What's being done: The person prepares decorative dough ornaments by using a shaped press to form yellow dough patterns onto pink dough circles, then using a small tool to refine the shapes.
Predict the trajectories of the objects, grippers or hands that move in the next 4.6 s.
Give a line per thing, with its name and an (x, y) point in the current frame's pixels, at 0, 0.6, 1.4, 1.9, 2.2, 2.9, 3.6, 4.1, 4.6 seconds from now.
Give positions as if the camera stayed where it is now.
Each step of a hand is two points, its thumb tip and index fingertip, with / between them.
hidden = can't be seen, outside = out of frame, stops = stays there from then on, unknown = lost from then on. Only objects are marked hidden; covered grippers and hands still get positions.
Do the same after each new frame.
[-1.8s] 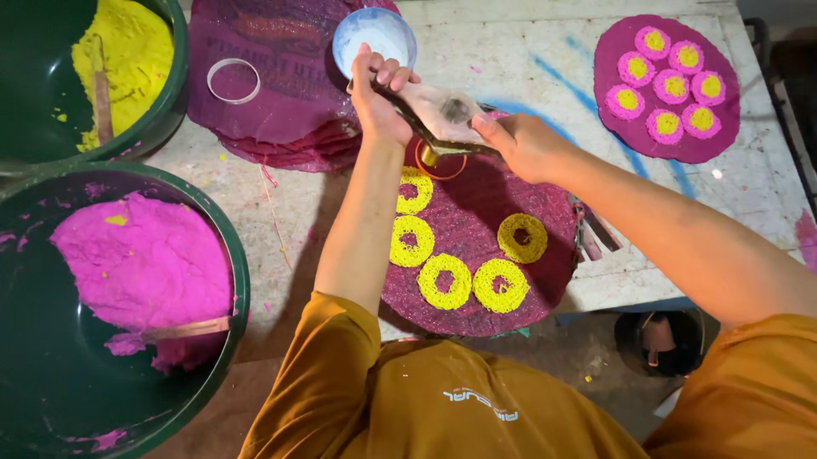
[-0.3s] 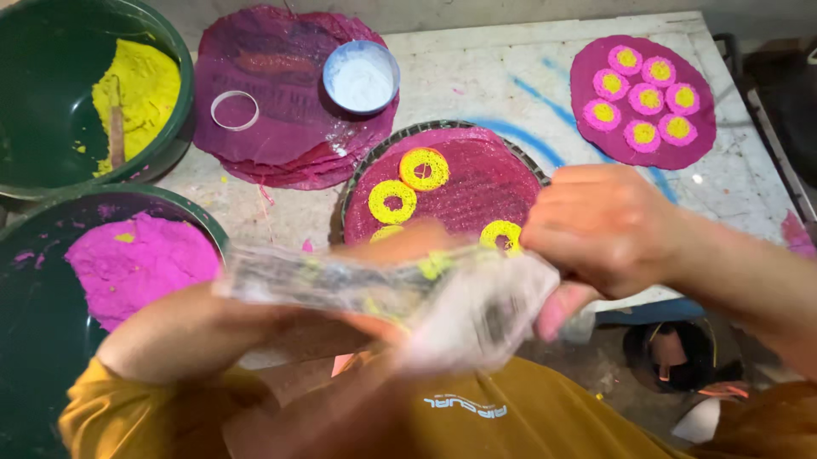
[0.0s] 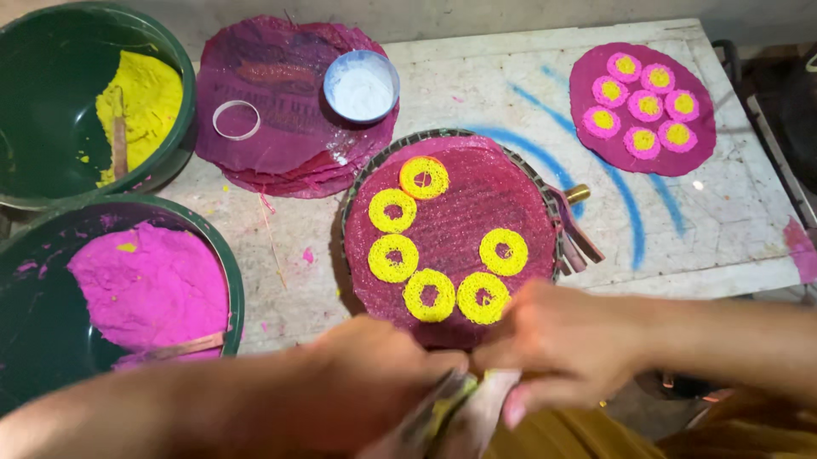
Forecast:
wooden dough press with brass barrel: (449, 408) (352, 228) (283, 226) (289, 233) (277, 241) (263, 256) (251, 278) (187, 282) (88, 303)
orange plastic guide ring: (424, 177) (424, 177) (424, 177) (413, 168) (411, 164) (423, 143) (429, 208) stops
small piece of yellow extruded dough: (424, 177) (424, 177) (424, 177) (424, 177) (424, 177) (424, 177) (419, 160) (429, 131) (153, 278)
left hand: (462, 371)/(453, 360) (314, 280)/(359, 276) (290, 268)/(296, 261) (296, 276)/(301, 262) (291, 283)/(294, 270) (279, 294)/(280, 276) (277, 315)/(273, 305) (226, 296)/(203, 277) (124, 298)/(77, 273)
right hand: (511, 425)/(512, 377) (462, 149)/(462, 140) (431, 184)/(439, 180) (433, 167)/(433, 164) (449, 174)/(427, 164) (415, 181)/(426, 104) (425, 162)/(415, 148) (416, 138)/(410, 126) (122, 313)/(52, 299)

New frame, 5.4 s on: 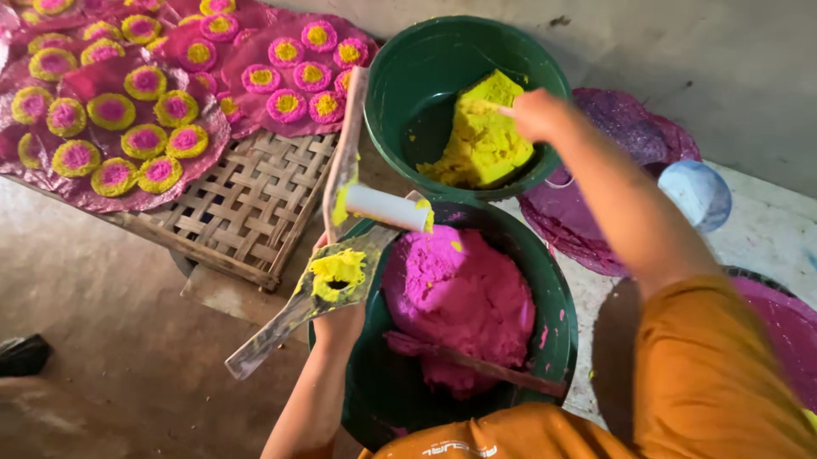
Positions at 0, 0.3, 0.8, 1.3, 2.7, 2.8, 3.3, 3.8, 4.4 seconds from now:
wooden dough press with brass barrel: (342, 242) (333, 246) (333, 247) (418, 290) (408, 314) (374, 312) (425, 319) (374, 251) (374, 217)
wooden spatula coated in yellow dough: (504, 110) (488, 129) (483, 177) (460, 302) (462, 357) (473, 342) (505, 347) (436, 305) (436, 282)
left hand: (364, 259)/(339, 230) (353, 262)/(329, 234) (356, 258)/(327, 230) (449, 321)/(436, 281) (383, 301)/(408, 288) (374, 303)/(390, 277) (444, 342)/(439, 306) (397, 263)/(377, 237) (385, 255)/(364, 215)
right hand: (518, 125)/(512, 118) (514, 140)/(495, 132) (517, 182)/(498, 177) (493, 332)/(500, 304) (513, 387)/(498, 362) (566, 389)/(535, 354) (486, 369)/(482, 348) (465, 348)/(449, 308) (464, 320)/(452, 290)

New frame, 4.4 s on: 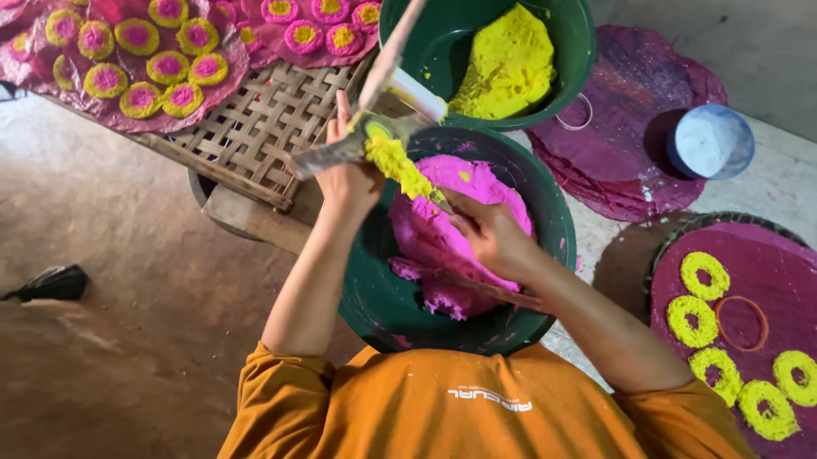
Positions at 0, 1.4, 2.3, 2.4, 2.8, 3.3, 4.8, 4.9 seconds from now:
wooden dough press with brass barrel: (377, 121) outside outside (811, 280) outside outside outside outside
orange plastic guide ring: (742, 324) (742, 324) (742, 324) (742, 324) (742, 324) (742, 324) (757, 255) (748, 256)
wooden spatula coated in yellow dough: (434, 195) (584, 88) stops
left hand: (386, 161)/(368, 118) outside (729, 183)/(748, 200) (726, 189)/(741, 205) (757, 178)/(764, 192) (778, 213)/(808, 223) (712, 274)/(737, 264) (714, 271)/(728, 265)
right hand: (458, 224)/(449, 198) outside/(816, 374) outside outside outside outside outside outside

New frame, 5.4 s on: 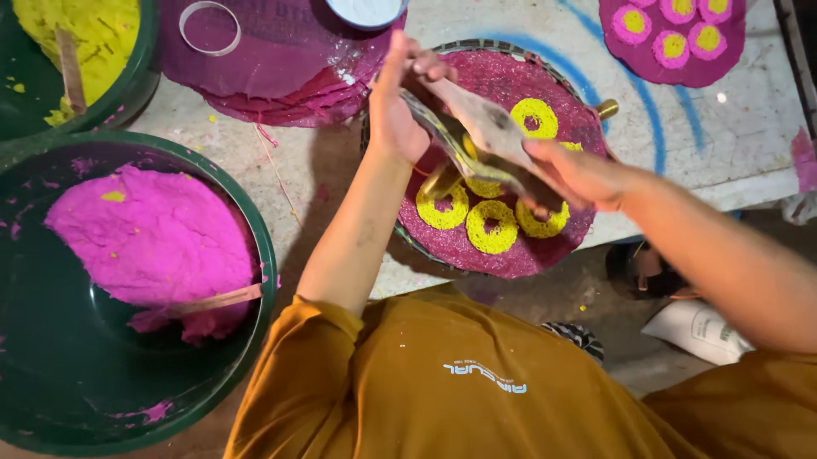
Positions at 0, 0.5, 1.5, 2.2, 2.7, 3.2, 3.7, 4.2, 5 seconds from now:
wooden dough press with brass barrel: (483, 143) (445, 129) (520, 86) (698, 195) (634, 198) (497, 404) outside outside outside
orange plastic guide ring: (431, 152) (431, 152) (431, 152) (467, 111) (478, 134) (490, 158) stops
green basin of yellow dough: (54, 51) (54, 51) (54, 51) (54, 51) (54, 51) (54, 51) (54, 51) (54, 51) outside
left hand: (394, 43)/(413, 54) (357, 56)/(369, 78) (432, 86)/(431, 54) (454, 144)/(465, 67) (511, 213)/(553, 133) (474, 433)/(488, 382) outside outside outside
right hand: (528, 141)/(514, 186) (490, 128)/(510, 171) (576, 99)/(566, 144) (712, 254)/(640, 249) (654, 277)/(621, 270) (599, 426)/(568, 328) (292, 325)/(282, 287) (214, 169)/(219, 114) (192, 92)/(160, 60)

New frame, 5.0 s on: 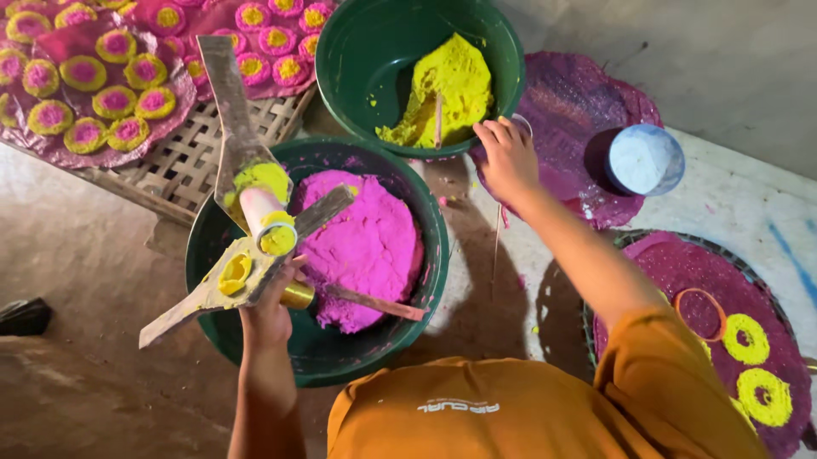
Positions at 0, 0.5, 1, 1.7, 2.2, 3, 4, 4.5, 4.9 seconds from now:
wooden dough press with brass barrel: (253, 242) (309, 137) (354, 79) (349, 84) (358, 79) (350, 209) (314, 250) (289, 255) (242, 230)
wooden spatula coated in yellow dough: (438, 117) (442, 152) (461, 134) (424, 147) (485, 162) (418, 225) (402, 259) (377, 258) (381, 216)
green basin of yellow dough: (420, 64) (442, 93) stops
left hand: (287, 266)/(278, 246) (324, 181)/(319, 163) (371, 112)/(365, 116) (369, 112)/(364, 121) (377, 100)/(357, 73) (375, 237)/(365, 208) (340, 282)/(322, 228) (318, 275)/(295, 227) (278, 237)/(245, 206)
right hand: (482, 160)/(480, 134) (451, 146)/(448, 150) (498, 136)/(477, 125) (448, 158)/(420, 155) (507, 168)/(486, 160) (461, 237)/(435, 219) (357, 285)/(353, 267) (410, 272)/(391, 250) (400, 252)/(368, 220)

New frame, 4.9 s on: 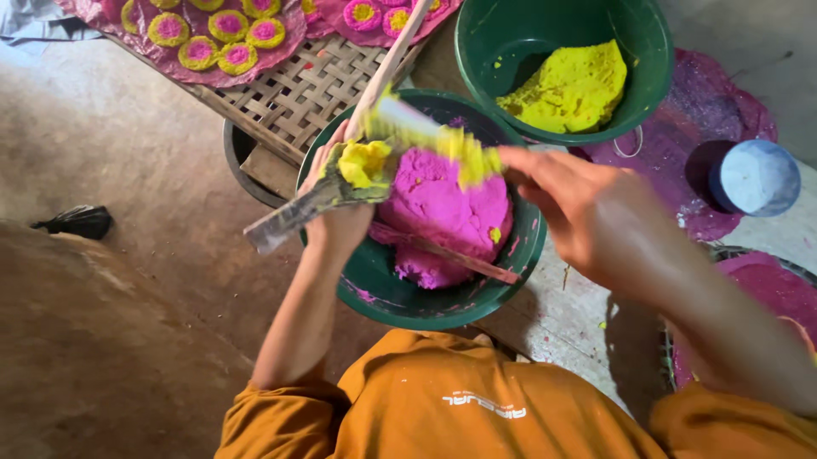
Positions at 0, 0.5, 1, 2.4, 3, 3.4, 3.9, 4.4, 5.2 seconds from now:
wooden dough press with brass barrel: (360, 153) (376, 136) (340, 120) (620, 268) outside outside outside outside outside
wooden spatula coated in yellow dough: (498, 162) (473, 186) (563, 137) (592, 91) stops
round rotating tray lined with magenta mesh: (753, 312) (753, 312) (753, 312) (753, 312) (753, 312) (753, 312) (752, 346) (707, 328) (806, 353)
left hand: (389, 167)/(369, 129) (393, 162)/(385, 130) (366, 133)/(326, 96) (532, 313)/(571, 297) (770, 456)/(771, 418) outside (739, 253)/(759, 239) (609, 278)/(608, 255) outside
right hand: (528, 197)/(501, 158) (482, 223)/(469, 194) (573, 176)/(577, 163) (805, 266)/(810, 166) outside outside outside outside/(794, 426) outside

